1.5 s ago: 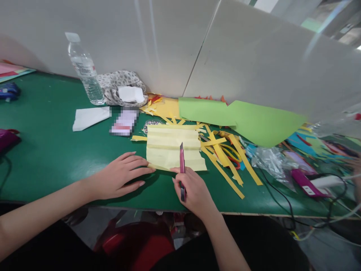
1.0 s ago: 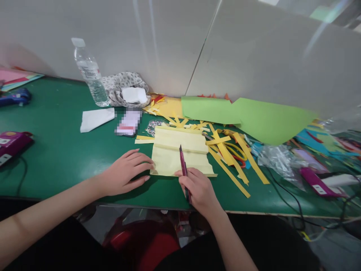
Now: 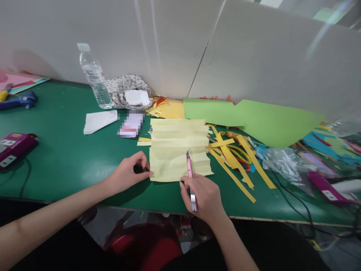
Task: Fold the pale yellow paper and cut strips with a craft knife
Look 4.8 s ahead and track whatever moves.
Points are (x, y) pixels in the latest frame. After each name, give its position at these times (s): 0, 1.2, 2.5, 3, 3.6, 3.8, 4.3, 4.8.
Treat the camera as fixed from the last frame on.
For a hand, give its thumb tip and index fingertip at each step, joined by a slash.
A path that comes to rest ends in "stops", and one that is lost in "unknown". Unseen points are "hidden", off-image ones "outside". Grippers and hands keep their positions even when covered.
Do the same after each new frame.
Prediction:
pale yellow creased paper: (180, 150) (185, 158) (176, 159) (176, 153) (176, 160) (177, 162) (180, 159) (180, 157)
pink craft knife: (191, 180) (230, 172) (236, 167) (228, 164) (213, 174) (210, 177) (187, 173) (185, 175)
left hand: (152, 172)/(142, 167) (153, 174)/(153, 169) (151, 164)/(150, 157) (149, 163)/(149, 156) (150, 175)/(151, 164) (150, 176)/(151, 166) (152, 173)/(147, 168) (151, 172)/(146, 165)
right hand: (185, 184)/(183, 186) (213, 177)/(214, 168) (213, 167)/(227, 164) (209, 169)/(220, 162) (209, 175)/(202, 175) (226, 176)/(201, 168) (175, 171)/(178, 181) (177, 170)/(179, 175)

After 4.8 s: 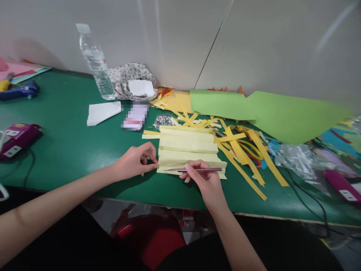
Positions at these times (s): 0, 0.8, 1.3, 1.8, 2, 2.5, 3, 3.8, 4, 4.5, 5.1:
left hand: (158, 166)/(153, 158) (155, 165)/(152, 159) (155, 167)/(149, 160) (154, 166)/(148, 160) (154, 166)/(147, 160) (152, 166)/(144, 162) (152, 166)/(143, 163) stops
right hand: (187, 165)/(188, 170) (182, 168)/(180, 170) (183, 166)/(182, 169) (182, 168)/(180, 170) (181, 168)/(179, 169) (184, 167)/(183, 168) (183, 168)/(181, 169) (185, 167)/(185, 168) stops

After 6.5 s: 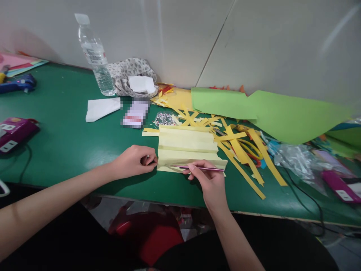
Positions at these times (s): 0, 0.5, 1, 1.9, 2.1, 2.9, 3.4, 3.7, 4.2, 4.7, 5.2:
pink craft knife: (198, 168) (199, 168) (204, 169) (196, 167) (199, 166) (208, 165) (236, 168) (194, 169) (204, 167) (218, 168) (210, 167)
left hand: (152, 164)/(144, 163) (158, 165)/(148, 164) stops
right hand: (190, 164)/(190, 167) (191, 165)/(191, 167) (197, 165)/(196, 168) (189, 165)/(189, 167) (193, 163)/(193, 166) (202, 163)/(202, 166) (224, 163)/(225, 166) (186, 167)/(186, 168) (197, 164)/(197, 167) (209, 165)/(209, 167) (203, 164)/(202, 166)

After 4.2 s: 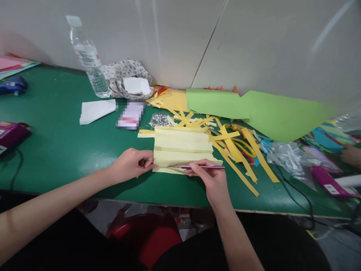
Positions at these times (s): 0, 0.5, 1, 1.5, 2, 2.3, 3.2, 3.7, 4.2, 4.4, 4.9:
pale yellow creased paper: (184, 151) (183, 150) (183, 150) (183, 150) (183, 149) (178, 147) (164, 150) stops
pink craft knife: (199, 167) (211, 167) (204, 167) (213, 169) (229, 164) (225, 166) (213, 172) (207, 168) (201, 167) (211, 167) (218, 167)
left hand: (153, 166)/(142, 167) (153, 165)/(141, 166) (153, 166)/(142, 167) (155, 166)/(142, 167) (155, 166)/(142, 167) (147, 162)/(137, 160) (159, 163)/(158, 158) stops
right hand: (191, 164)/(191, 167) (203, 164)/(203, 167) (197, 164)/(197, 166) (206, 165)/(206, 167) (223, 160)/(224, 163) (218, 162)/(219, 166) (205, 167)/(205, 173) (199, 164)/(200, 169) (194, 164)/(194, 168) (204, 162)/(205, 167) (208, 163)/(208, 168)

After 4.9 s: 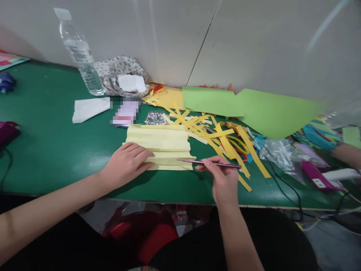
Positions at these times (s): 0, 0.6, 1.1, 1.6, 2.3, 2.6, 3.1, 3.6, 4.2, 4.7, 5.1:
pink craft knife: (211, 163) (197, 163) (195, 163) (220, 162) (196, 163) (218, 163) (208, 166) (202, 163) (221, 165) (193, 164) (224, 162)
left hand: (152, 162)/(151, 157) (162, 194)/(170, 183) (164, 196)/(173, 181) stops
right hand: (201, 159)/(202, 164) (190, 159)/(191, 164) (188, 159)/(188, 164) (214, 158)/(215, 163) (192, 160)/(192, 164) (210, 159)/(211, 163) (202, 162)/(203, 166) (197, 159)/(197, 164) (211, 160)/(211, 165) (187, 160)/(188, 164) (217, 159)/(217, 163)

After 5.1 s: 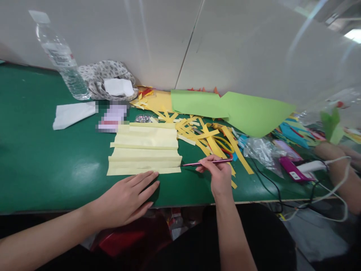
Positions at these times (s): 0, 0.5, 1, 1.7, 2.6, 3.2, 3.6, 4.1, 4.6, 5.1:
pink craft knife: (208, 163) (202, 164) (208, 163) (210, 162) (184, 166) (180, 166) (186, 164) (205, 159) (185, 162) (180, 158)
left hand: (150, 202)/(159, 185) (150, 202)/(159, 185) (150, 201)/(160, 185) (151, 201)/(161, 185) (151, 201)/(162, 186) (150, 200)/(161, 184) (150, 201)/(161, 185) (151, 203)/(161, 184) (151, 211)/(161, 186) (149, 207)/(162, 187)
right hand: (201, 160)/(201, 164) (196, 160)/(196, 164) (203, 161)/(202, 164) (204, 160)/(204, 164) (180, 161)/(180, 166) (175, 162)/(175, 167) (183, 160)/(184, 165) (200, 155)/(196, 152) (175, 169)/(177, 172) (167, 167)/(173, 167)

